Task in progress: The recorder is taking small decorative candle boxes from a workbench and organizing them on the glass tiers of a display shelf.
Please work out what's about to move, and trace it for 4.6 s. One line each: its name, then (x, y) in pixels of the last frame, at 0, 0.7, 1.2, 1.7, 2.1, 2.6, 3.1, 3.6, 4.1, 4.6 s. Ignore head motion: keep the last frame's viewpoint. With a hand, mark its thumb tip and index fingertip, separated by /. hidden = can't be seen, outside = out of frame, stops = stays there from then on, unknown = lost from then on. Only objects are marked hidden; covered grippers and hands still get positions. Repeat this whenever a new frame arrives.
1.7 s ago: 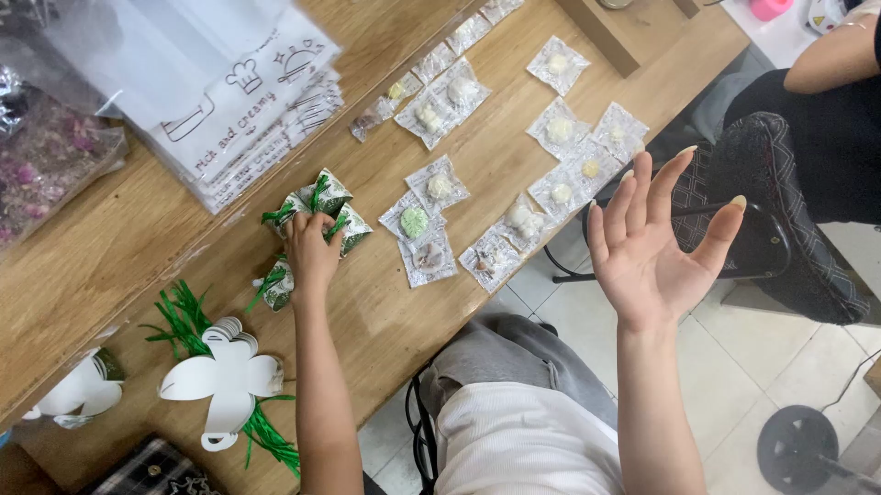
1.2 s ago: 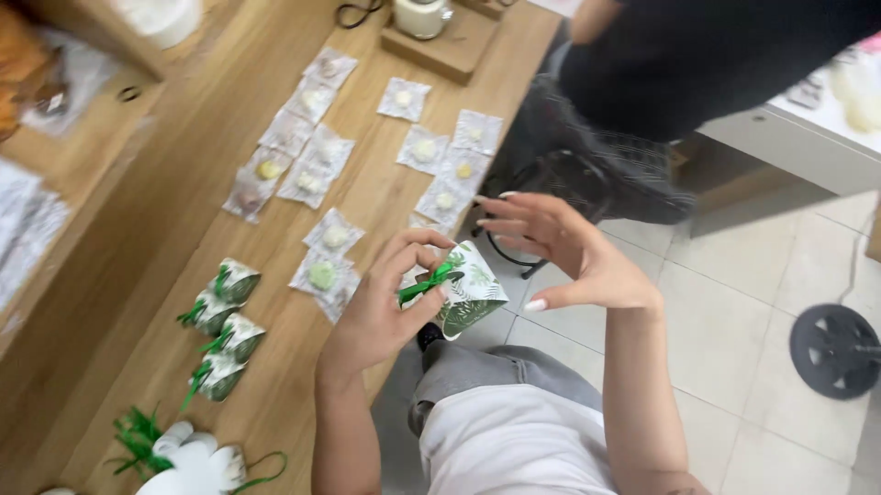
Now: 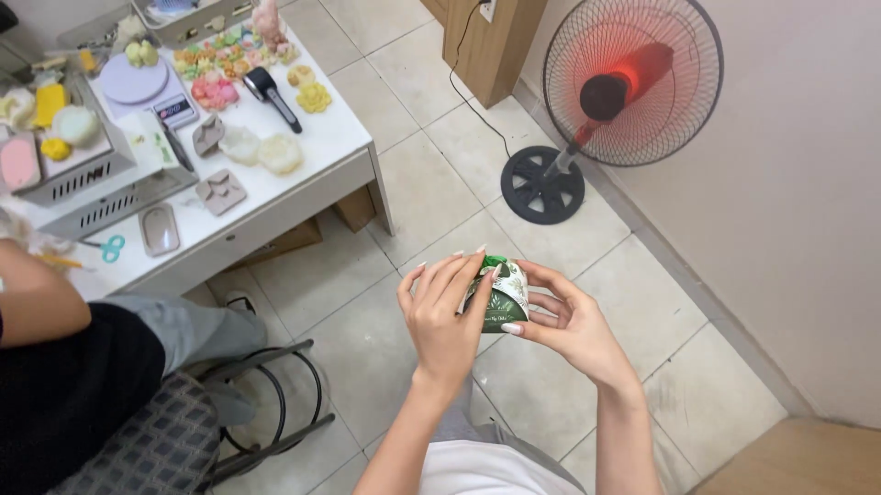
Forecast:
green and white leaf-print candle box with ribbon: (498, 294) (460, 57) outside outside outside outside outside outside outside outside
left hand: (488, 277)/(482, 257) (430, 24)/(434, 19) outside outside outside outside outside outside outside outside
right hand: (513, 331)/(518, 267) (486, 69)/(465, 52) outside outside outside outside outside outside outside outside

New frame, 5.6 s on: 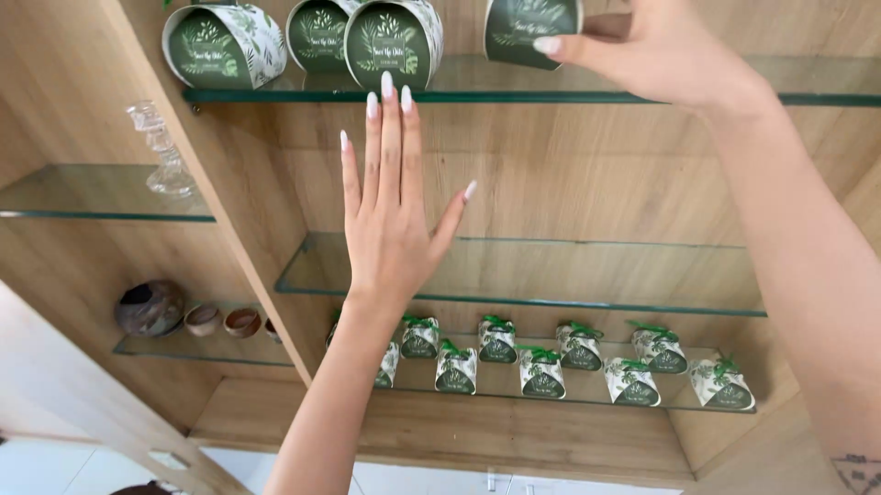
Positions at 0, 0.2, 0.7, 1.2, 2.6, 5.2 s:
green and white leaf-print candle box with ribbon: (531, 28) (511, 33) (500, 33) (493, 32) (489, 34) hidden
left hand: (467, 185)/(405, 107) (467, 157)/(410, 75) (468, 156)/(427, 79) (460, 155)/(424, 85) (446, 218)/(431, 171) unknown
right hand: (553, 52)/(550, 5) (527, 51)/(519, 2) (506, 67)/(506, 4) (498, 68)/(516, 5) (495, 70)/outside unknown

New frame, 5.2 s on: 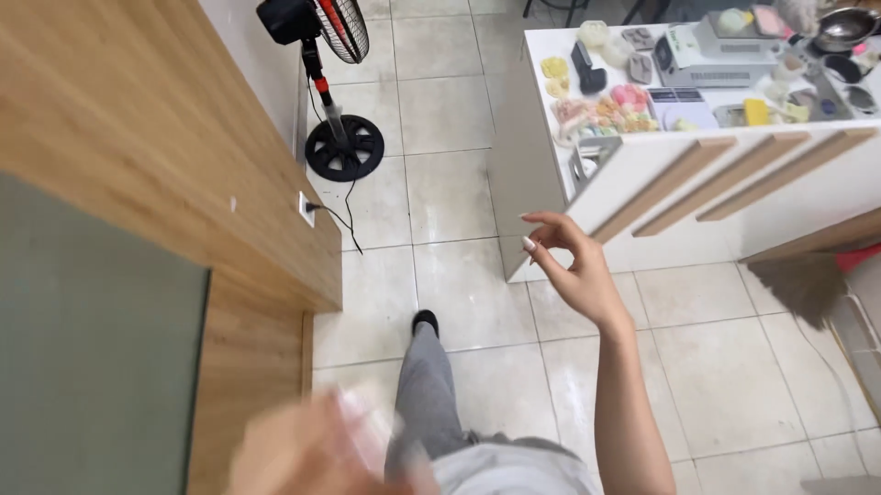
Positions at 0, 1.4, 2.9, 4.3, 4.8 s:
left hand: (373, 342)/(324, 338) outside outside outside outside
right hand: (531, 245)/(530, 219) outside outside outside outside

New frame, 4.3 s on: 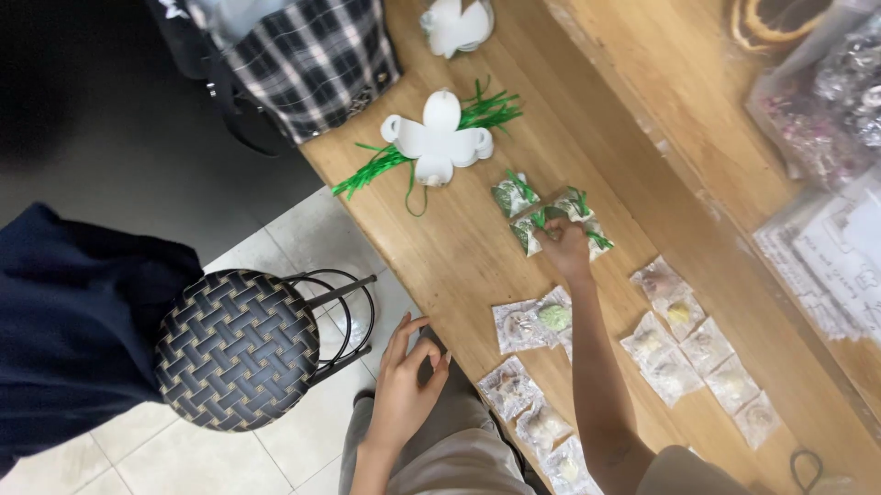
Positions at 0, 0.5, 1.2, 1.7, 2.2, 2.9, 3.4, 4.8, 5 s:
green and white leaf-print candle box with ribbon: (538, 230) (215, 473) outside outside outside outside outside outside outside
left hand: (443, 360)/(426, 366) outside outside outside outside outside outside outside outside
right hand: (535, 231)/(547, 228) (294, 401)/(307, 384) outside outside outside outside outside outside outside

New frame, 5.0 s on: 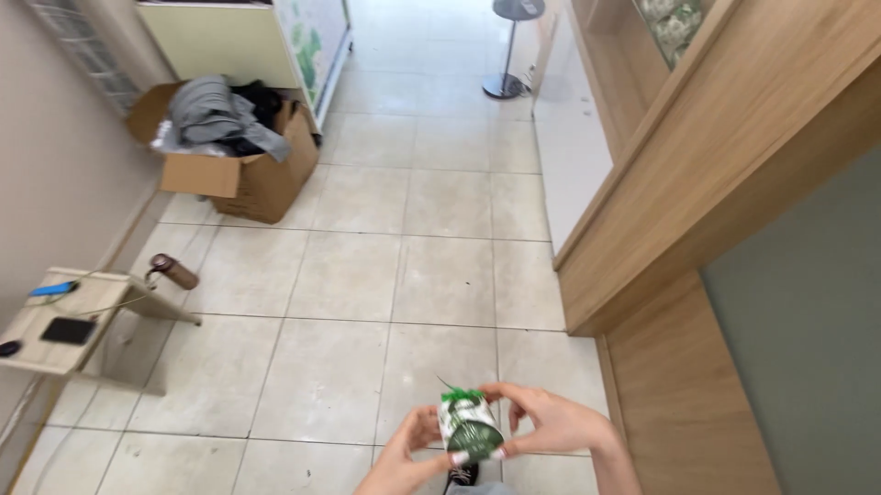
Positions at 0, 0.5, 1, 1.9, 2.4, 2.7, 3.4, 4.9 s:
green and white leaf-print candle box with ribbon: (469, 428) (489, 288) (462, 130) outside outside outside outside outside
left hand: (459, 457)/(445, 414) (458, 292)/(480, 302) (450, 142)/(455, 139) outside outside outside outside outside
right hand: (501, 461)/(477, 393) (511, 277)/(501, 254) (464, 118)/(477, 113) outside outside outside outside outside

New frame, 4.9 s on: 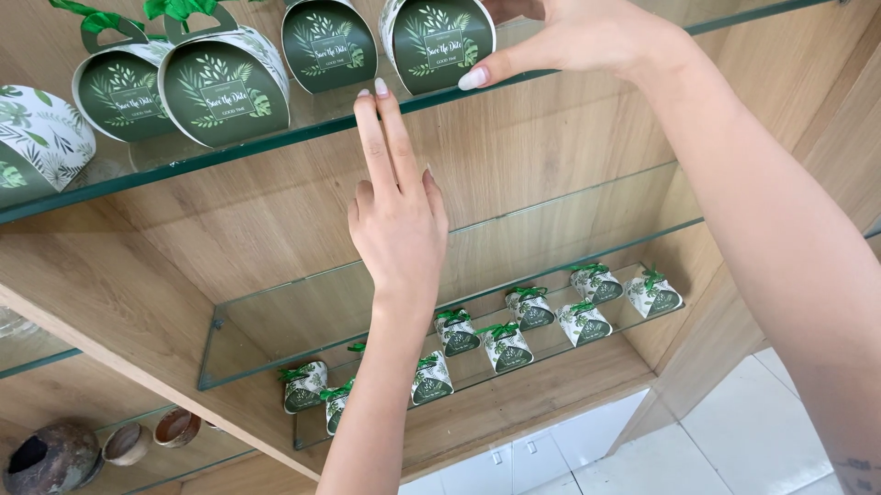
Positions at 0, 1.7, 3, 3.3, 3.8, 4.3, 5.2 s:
left hand: (408, 175)/(374, 96) outside outside outside outside outside outside
right hand: (478, 89)/(460, 13) outside outside outside outside outside outside

